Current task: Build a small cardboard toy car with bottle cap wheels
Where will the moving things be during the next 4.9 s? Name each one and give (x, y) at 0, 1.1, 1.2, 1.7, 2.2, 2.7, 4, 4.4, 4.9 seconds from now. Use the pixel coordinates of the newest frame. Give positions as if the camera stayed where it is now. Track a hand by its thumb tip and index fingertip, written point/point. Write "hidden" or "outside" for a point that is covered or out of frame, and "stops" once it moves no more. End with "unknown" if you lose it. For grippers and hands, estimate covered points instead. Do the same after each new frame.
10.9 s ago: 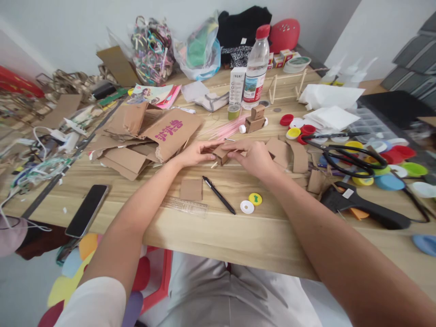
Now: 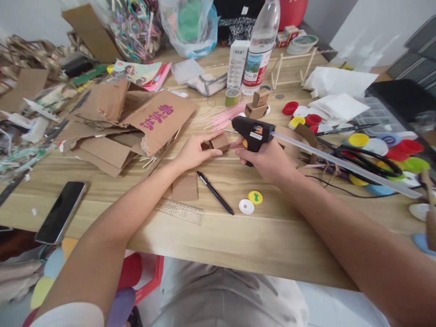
black hot glue gun: (253, 134) (255, 134) (256, 134) (254, 135) (251, 135) (251, 135) (245, 158) (240, 155) (238, 154)
left hand: (221, 153)/(224, 131) (222, 153)/(223, 131) (222, 153)/(223, 131) (224, 153)/(225, 132) (224, 151)/(228, 134) (221, 141)/(228, 133) stops
right hand: (229, 152)/(236, 148) (231, 154)/(236, 148) (234, 153)/(237, 148) (233, 154)/(236, 148) (233, 154)/(234, 147) (234, 154)/(235, 147) (231, 168)/(238, 170) (224, 164)/(231, 161) (224, 162)/(225, 158)

